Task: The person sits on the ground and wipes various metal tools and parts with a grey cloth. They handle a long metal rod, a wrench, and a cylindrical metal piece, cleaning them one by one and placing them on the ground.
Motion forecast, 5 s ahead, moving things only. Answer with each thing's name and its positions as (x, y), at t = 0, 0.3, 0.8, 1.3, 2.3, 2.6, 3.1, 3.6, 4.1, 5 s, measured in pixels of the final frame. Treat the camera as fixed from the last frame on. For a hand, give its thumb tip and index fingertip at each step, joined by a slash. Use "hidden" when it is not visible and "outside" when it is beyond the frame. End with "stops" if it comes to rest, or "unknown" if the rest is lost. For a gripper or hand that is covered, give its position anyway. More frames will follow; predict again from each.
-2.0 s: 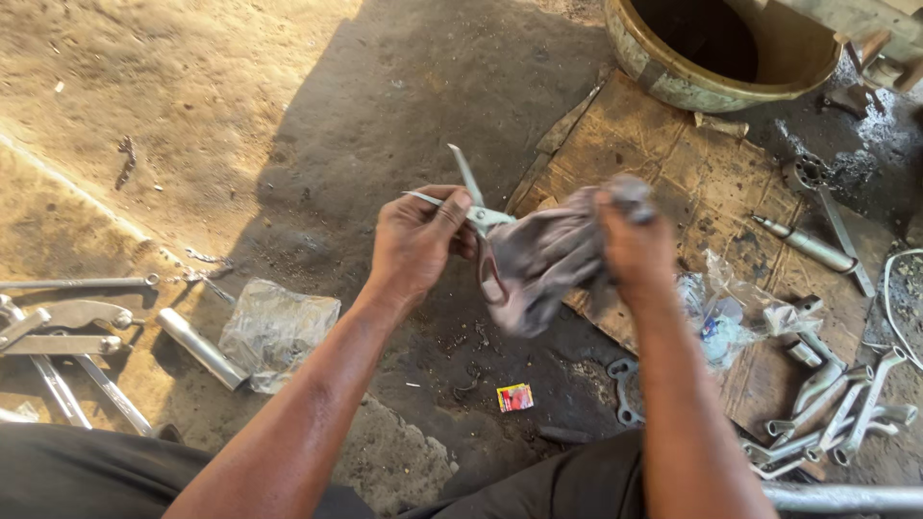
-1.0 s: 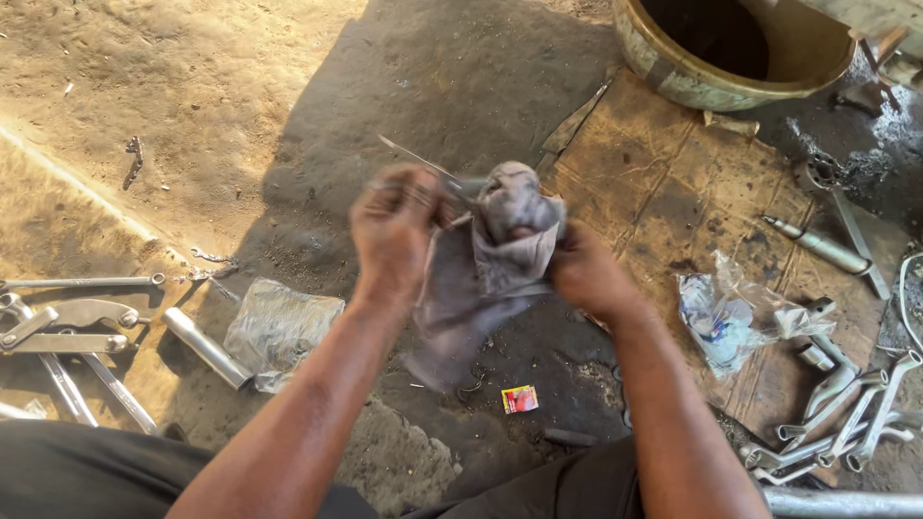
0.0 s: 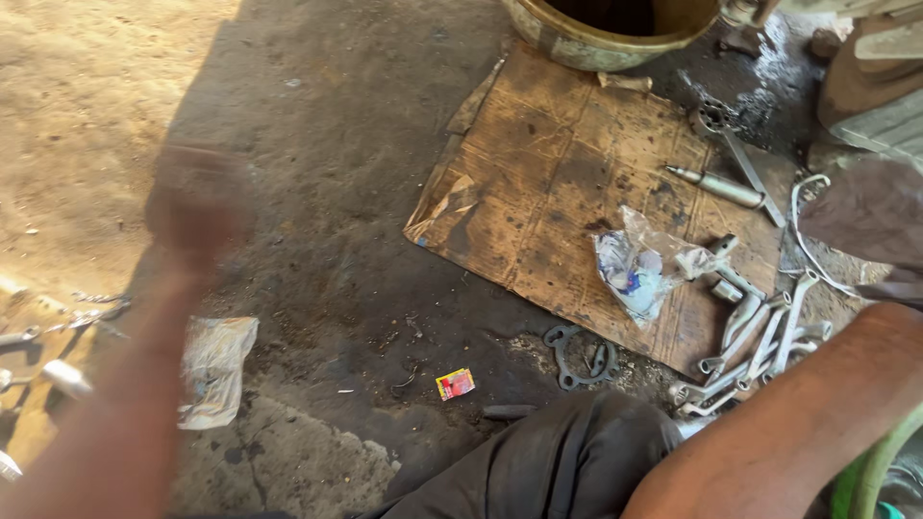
grey cloth: (865, 216) (860, 273) (790, 186) (437, 279) (321, 259) (343, 231) (344, 247) (380, 271) (357, 258) (317, 256)
crumpled plastic bag with blue contents: (642, 270) (649, 280) (580, 115) (563, 133) stops
thick tubular socket spanner with holes: (738, 281) (738, 281) (738, 281) (710, 273) (282, 206) (255, 193) (360, 222) (394, 259) (374, 285) (316, 230)
left hand: (151, 193)/(150, 167) (615, 290)/(657, 219) (629, 150)/(619, 142) (332, 199)/(418, 212) (267, 209)/(326, 211) (294, 221)/(307, 198) (355, 229)/(382, 227) (384, 250)/(414, 242) (361, 236)/(377, 221) (299, 233)/(337, 228)
right hand: (850, 189)/(890, 210) (881, 208)/(891, 218) (657, 217)/(655, 197) (718, 250)/(731, 270) (373, 309)/(389, 233) (407, 286)/(408, 273) (378, 250)/(372, 225) (409, 225)/(417, 221) (394, 266)/(392, 265) (329, 310)/(342, 306)

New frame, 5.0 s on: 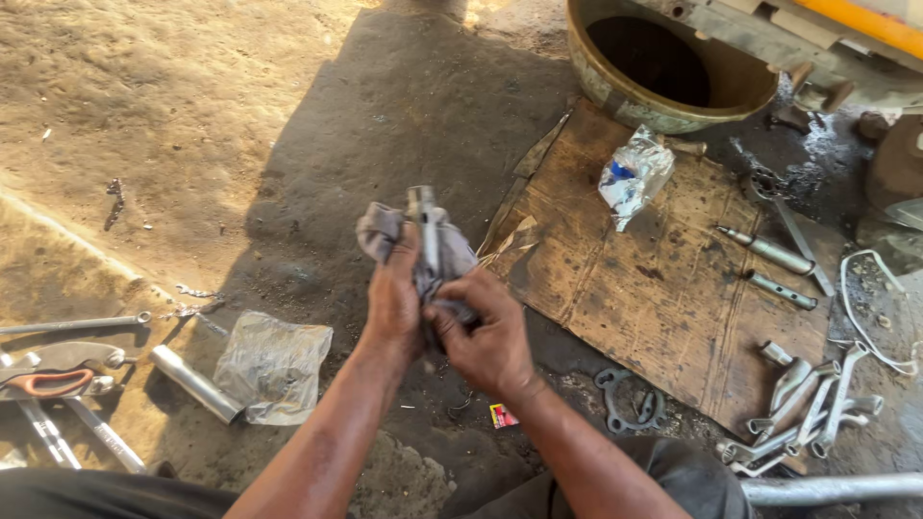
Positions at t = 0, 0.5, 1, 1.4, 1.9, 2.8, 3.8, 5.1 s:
grey cloth: (425, 257) (453, 263) (482, 282) (443, 254) (426, 260) (530, 296) (424, 217) (461, 299)
thick tubular socket spanner with holes: (427, 234) (477, 251) (495, 288) (423, 252) (413, 222) (550, 251) (438, 284) (492, 249)
left hand: (408, 235)/(438, 235) (450, 250)/(481, 255) (481, 264)/(494, 257) (394, 221)/(444, 245) (381, 210)/(434, 219) (548, 303)/(528, 275) (365, 196)/(397, 182) (440, 212)/(461, 227)
right hand: (437, 304)/(447, 302) (480, 250)/(492, 258) (510, 236)/(519, 247) (439, 295)/(452, 305) (428, 337)/(429, 334) (545, 222)/(542, 244) (442, 292)/(447, 268) (510, 257)/(514, 235)

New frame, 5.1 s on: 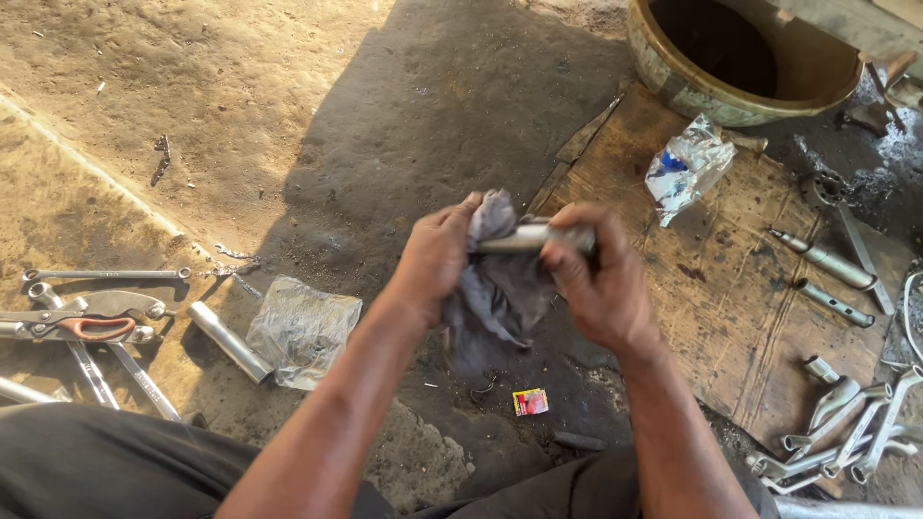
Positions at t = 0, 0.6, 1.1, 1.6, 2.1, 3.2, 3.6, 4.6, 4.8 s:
grey cloth: (495, 288) (470, 243) (434, 200) (419, 177) (430, 188) (461, 207) (452, 219) (496, 226) (512, 241)
thick tubular socket spanner with holes: (534, 239) (527, 216) (431, 260) (210, 339) (155, 392) (175, 390) stops
long shiny tubular socket: (229, 342) (229, 342) (229, 342) (229, 342) (156, 352) (184, 357) stops
long ring spanner: hidden hidden hidden hidden hidden (827, 449) (844, 434) (469, 188) (475, 189)
left hand: (480, 198)/(500, 214) (431, 189)/(455, 176) (361, 156)/(344, 139) (388, 144)/(374, 101) (407, 160)/(396, 116) (380, 160)/(440, 150) (384, 171)/(434, 165) (455, 191)/(490, 196) (480, 210)/(501, 220)
right hand: (551, 248)/(556, 227) (580, 217)/(543, 247) (450, 277)/(449, 311) (223, 343)/(254, 342) (178, 389)/(182, 349) (806, 385)/(839, 368) (808, 415)/(823, 419) (518, 275)/(531, 254) (515, 268)/(529, 252)

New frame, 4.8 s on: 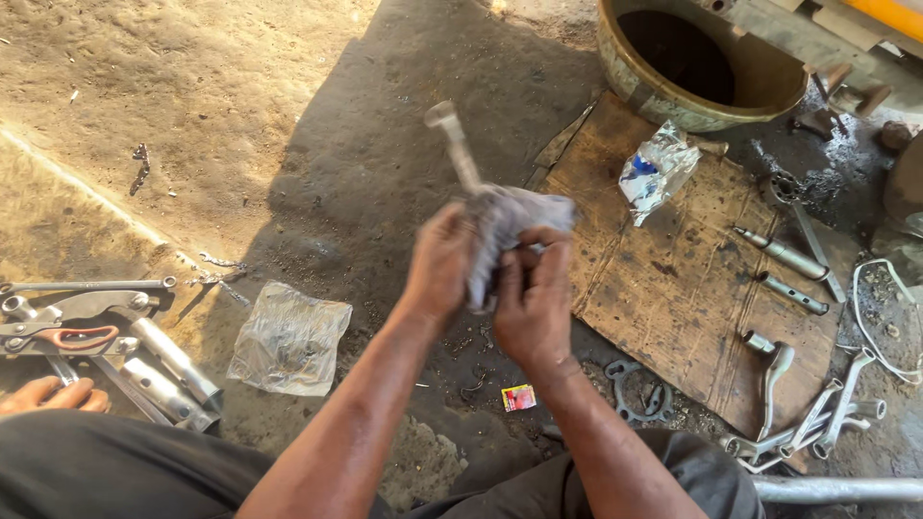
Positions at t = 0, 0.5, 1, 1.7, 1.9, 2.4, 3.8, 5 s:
grey cloth: (508, 234) (518, 250) (486, 231) (470, 217) (528, 240) (529, 240) (516, 228) (484, 241)
long ring spanner: (473, 185) (492, 197) (512, 252) (510, 227) (529, 208) (516, 180) (495, 182) (547, 226)
left hand: (476, 205)/(496, 214) (506, 225)/(514, 217) (491, 219)/(481, 209) (456, 191)/(470, 172) (516, 221)/(527, 213) (527, 231)/(543, 219) (518, 224)/(482, 180) (496, 219)/(488, 200)
right hand: (512, 259)/(525, 243) (535, 249)/(532, 238) (532, 237)/(545, 266) (518, 230)/(533, 245) (529, 228)/(535, 227) (511, 267)/(538, 222) (514, 243)/(504, 228) (586, 199)/(587, 255)

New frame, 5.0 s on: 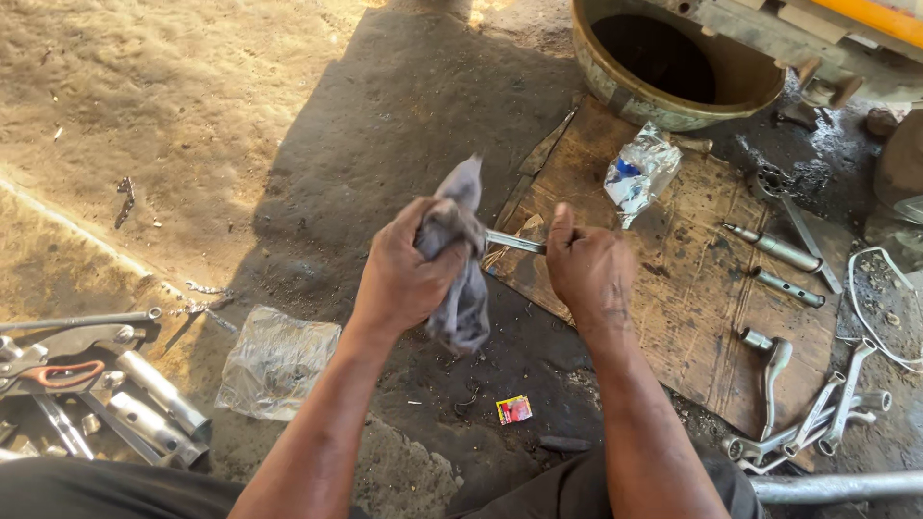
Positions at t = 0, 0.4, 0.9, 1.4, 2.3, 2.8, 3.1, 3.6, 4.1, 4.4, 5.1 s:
grey cloth: (457, 259) (401, 263) (365, 229) (386, 232) (459, 288) (462, 250) (436, 251) (483, 235) (604, 282) (503, 282) (493, 290)
long ring spanner: (516, 242) (496, 214) (105, 347) (49, 303) stops
ratchet wrench with socket: (770, 378) (770, 378) (770, 378) (771, 383) (465, 264) (481, 285) (472, 278) (425, 293) (364, 301) (447, 286) (463, 289)
left hand: (468, 237)/(459, 219) (322, 177)/(358, 193) (298, 166)/(339, 158) (314, 165)/(346, 155) (447, 208)/(475, 214) (458, 222)/(475, 187) (410, 217)/(419, 171) (455, 223)/(471, 209) (391, 190)/(402, 197) (452, 208)/(459, 223) (427, 230)/(496, 232)
right hand: (562, 209)/(567, 265) (495, 252)/(521, 247) (200, 359)/(198, 317) (743, 338)/(782, 340) (507, 275)/(500, 235) (500, 280)/(490, 252) (490, 270)/(474, 241) (489, 251)/(488, 244) (619, 204)/(594, 202) (537, 225)/(531, 216) (478, 248)/(492, 254)

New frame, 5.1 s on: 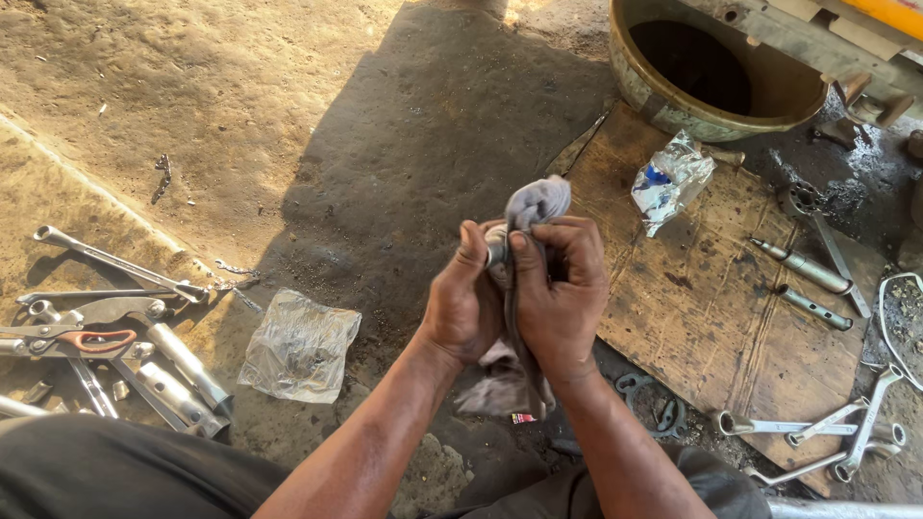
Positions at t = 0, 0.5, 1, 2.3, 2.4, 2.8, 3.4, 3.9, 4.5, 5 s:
grey cloth: (519, 288) (513, 316) (471, 369) (540, 296) (498, 280) (482, 361) (474, 299) (465, 296) (473, 302) (454, 371)
ratchet wrench with socket: (512, 274) (509, 265) (453, 246) (398, 254) (422, 261) (422, 272) (439, 254) (407, 263) (463, 280) (460, 268)
left hand: (459, 225)/(525, 231) (445, 224)/(524, 222) (339, 200)/(459, 199) (318, 177)/(349, 160) (377, 201)/(420, 185) (400, 181)/(440, 197) (422, 179)/(427, 182) (371, 202)/(371, 195) (439, 243)/(469, 254) (422, 211)/(459, 219)
right hand: (507, 246)/(521, 253) (511, 259)/(524, 254) (469, 282)/(459, 286) (598, 258)/(549, 269) (471, 309)/(462, 297) (481, 328)/(459, 313) (466, 300)/(479, 255) (442, 330)/(460, 276) (462, 275)/(495, 225) (446, 302)/(448, 278)

